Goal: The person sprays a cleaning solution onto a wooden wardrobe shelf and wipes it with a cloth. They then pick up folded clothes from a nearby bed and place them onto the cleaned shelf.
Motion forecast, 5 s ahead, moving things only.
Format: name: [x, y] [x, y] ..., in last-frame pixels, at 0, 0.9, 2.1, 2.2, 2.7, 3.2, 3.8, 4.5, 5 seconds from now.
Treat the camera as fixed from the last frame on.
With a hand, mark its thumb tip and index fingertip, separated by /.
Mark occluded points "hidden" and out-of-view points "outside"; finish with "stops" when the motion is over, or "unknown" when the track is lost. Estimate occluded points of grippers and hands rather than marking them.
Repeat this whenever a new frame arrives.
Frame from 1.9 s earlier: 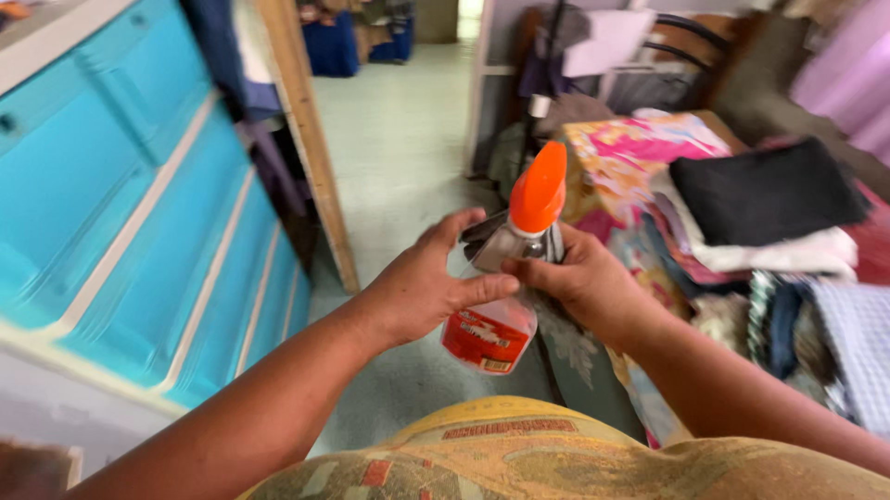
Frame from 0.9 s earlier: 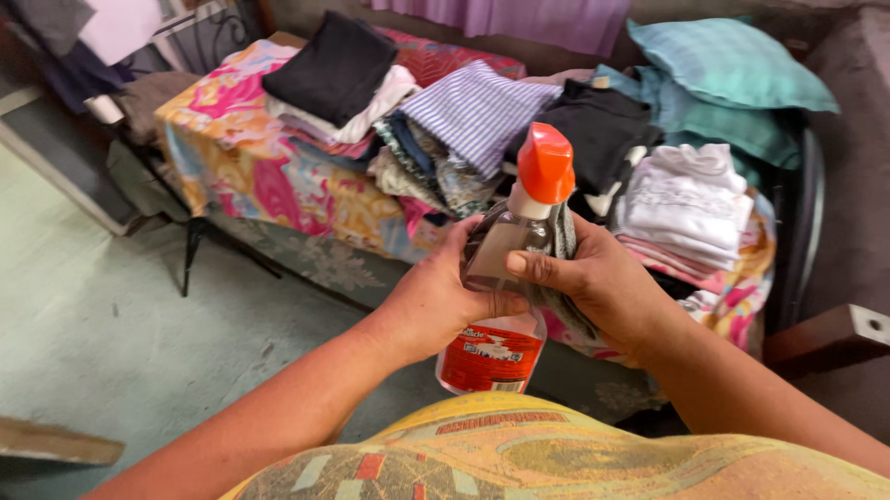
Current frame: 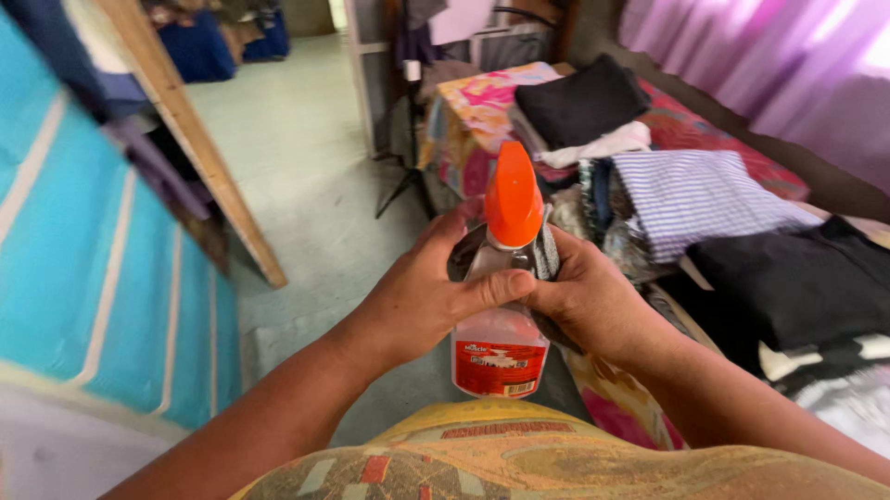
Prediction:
clear spray bottle with orange nozzle: [503, 278] [796, 429] outside outside outside outside stops
grey wiping cloth: [547, 254] [876, 426] outside outside outside outside outside outside hidden
folded black and white shirt stack: [800, 292] [800, 292] [800, 292] [800, 292] [800, 292] [800, 292] [800, 292] [800, 292] [861, 311]
left hand: [523, 279]/[499, 203] [702, 366]/[646, 259] outside outside outside outside [842, 314]/[788, 334] [790, 266]/[769, 277] outside
right hand: [505, 282]/[490, 237] [766, 403]/[768, 390] outside outside outside outside outside outside/[879, 404] outside

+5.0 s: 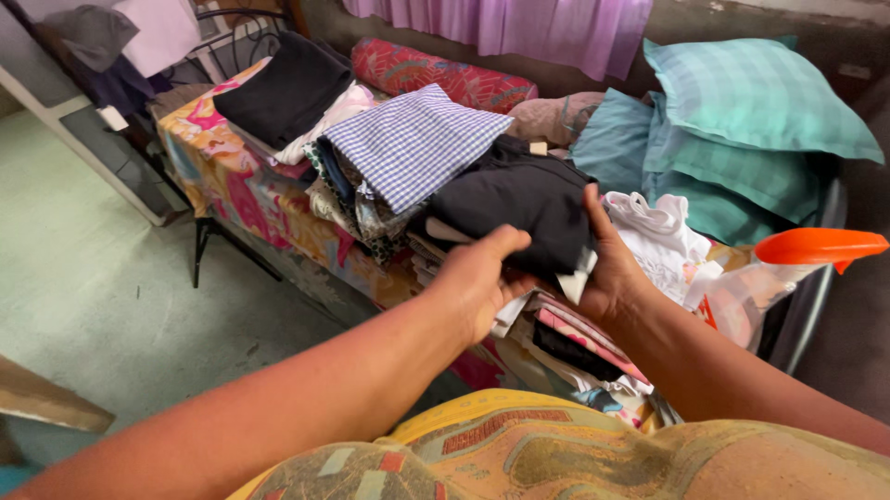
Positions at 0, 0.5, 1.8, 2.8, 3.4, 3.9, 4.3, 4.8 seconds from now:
folded black and white shirt stack: [517, 211] [483, 252] outside outside outside outside outside hidden
left hand: [521, 234]/[525, 235] [380, 181]/[469, 206] outside unknown
right hand: [594, 194]/[543, 212] [536, 235]/[517, 252] outside outside outside outside outside unknown

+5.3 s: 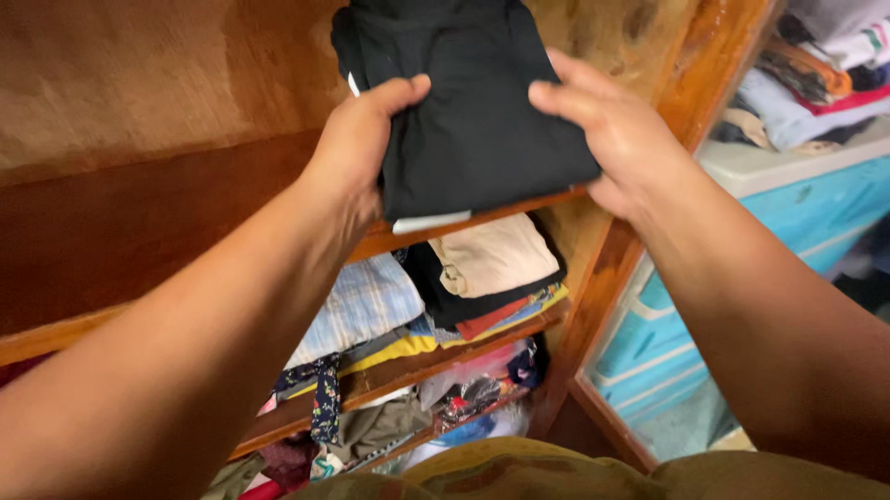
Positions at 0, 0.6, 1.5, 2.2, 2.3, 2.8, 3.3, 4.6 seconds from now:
folded black and white shirt stack: [466, 111] [452, 124] [466, 112] [470, 115] [480, 112] [534, 96] [529, 95] [526, 120]
left hand: [422, 83]/[444, 94] [388, 89]/[413, 107] [421, 123]/[410, 111] [445, 139]/[410, 103] [460, 139]/[425, 99] [500, 119]/[463, 88] [501, 99]/[462, 64] [544, 87]/[534, 77]
right hand: [538, 95]/[513, 53] [518, 109]/[509, 103] [528, 103]/[513, 83] [525, 126]/[524, 88] [506, 159]/[508, 117] [550, 154]/[541, 118] [551, 133]/[563, 90] [536, 140]/[559, 99]

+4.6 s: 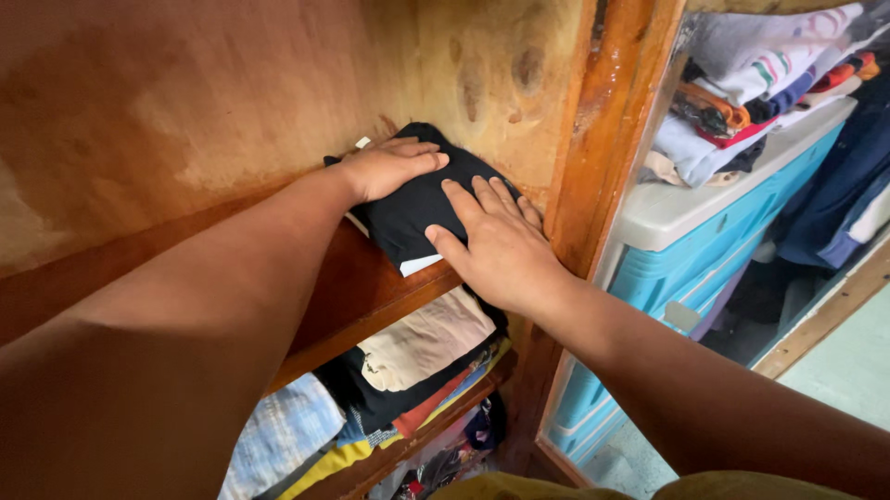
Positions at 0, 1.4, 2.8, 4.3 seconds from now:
folded black and white shirt stack: [424, 206] [431, 184] [431, 184] hidden
left hand: [443, 161]/[437, 145] [576, 276]/[545, 176] [576, 334]/[573, 243] outside
right hand: [434, 234]/[455, 180] [599, 285]/[593, 258] [609, 310]/[608, 292] outside

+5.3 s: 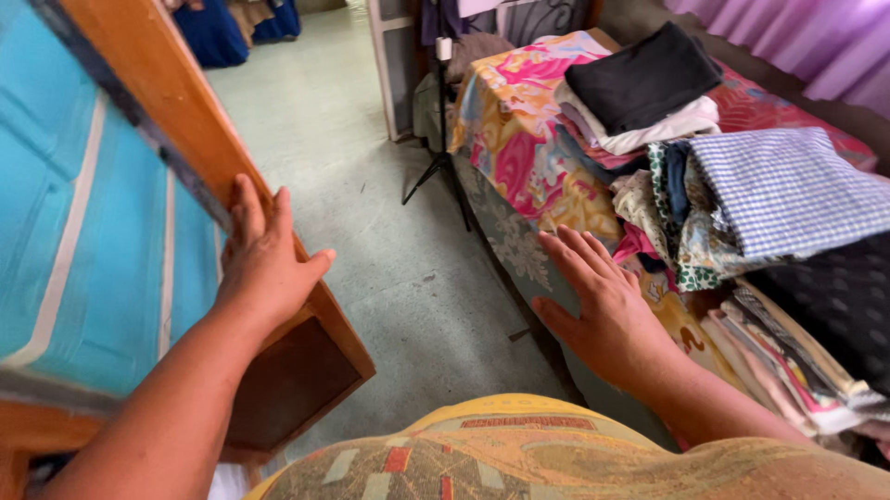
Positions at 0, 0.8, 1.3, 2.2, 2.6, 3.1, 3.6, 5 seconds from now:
glass-paneled wardrobe door: [174, 243] [355, 315] [355, 315] [355, 315] hidden hidden hidden hidden
black polka-dot garment: [832, 308] [832, 308] [832, 308] [832, 308] [870, 276] [864, 285] outside [752, 213]
black and white striped shirt: hidden hidden hidden hidden [858, 311] [860, 349] outside [853, 268]
left hand: [331, 254]/[277, 187] [666, 316]/[653, 245] [873, 416]/[816, 334] outside/[835, 319] [853, 305]/[825, 310] [842, 299]/[834, 309] outside [816, 194]/outside
right hand: [540, 307]/[546, 234] [846, 391]/[888, 334] [854, 346]/outside [865, 346]/outside outside outside outside outside

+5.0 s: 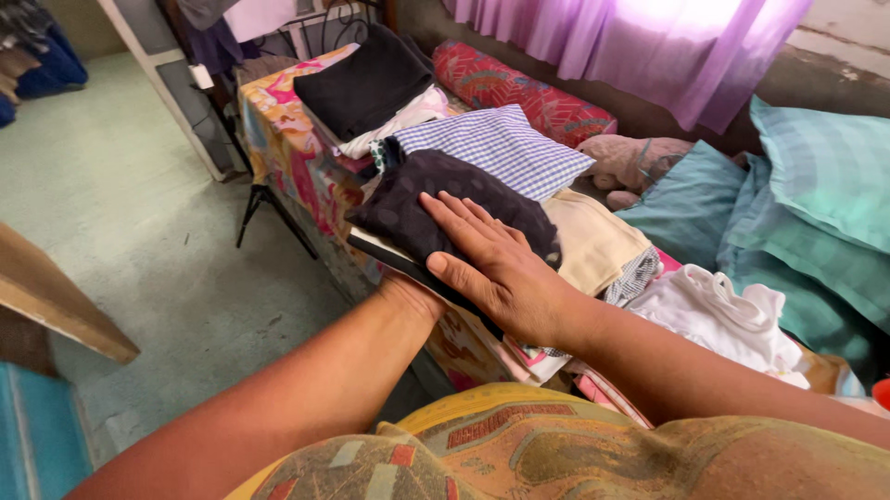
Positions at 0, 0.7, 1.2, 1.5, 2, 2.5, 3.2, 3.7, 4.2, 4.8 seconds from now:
black polka-dot garment: [452, 208] [543, 270] [517, 257] [510, 200] [631, 150] [570, 247] stops
black and white striped shirt: [396, 257] [459, 234] [467, 260] [489, 245] [484, 205] [417, 222] [313, 230] [232, 287] [109, 320] outside
left hand: [403, 194]/[447, 181] [507, 197]/[451, 174] [489, 188]/[511, 186] [440, 143]/[509, 153] [429, 131]/[487, 133] [346, 154]/[399, 154] [227, 180]/[293, 162] [90, 269]/[162, 250] outside outside
right hand: [439, 264]/[428, 201] [471, 167]/[443, 151] [492, 164]/[460, 184] [479, 203]/[473, 184] [680, 85]/[668, 94] [496, 286]/[509, 257] [401, 214]/[350, 260] [293, 245]/[290, 223] [189, 267]/[183, 236] [52, 265]/[36, 272]

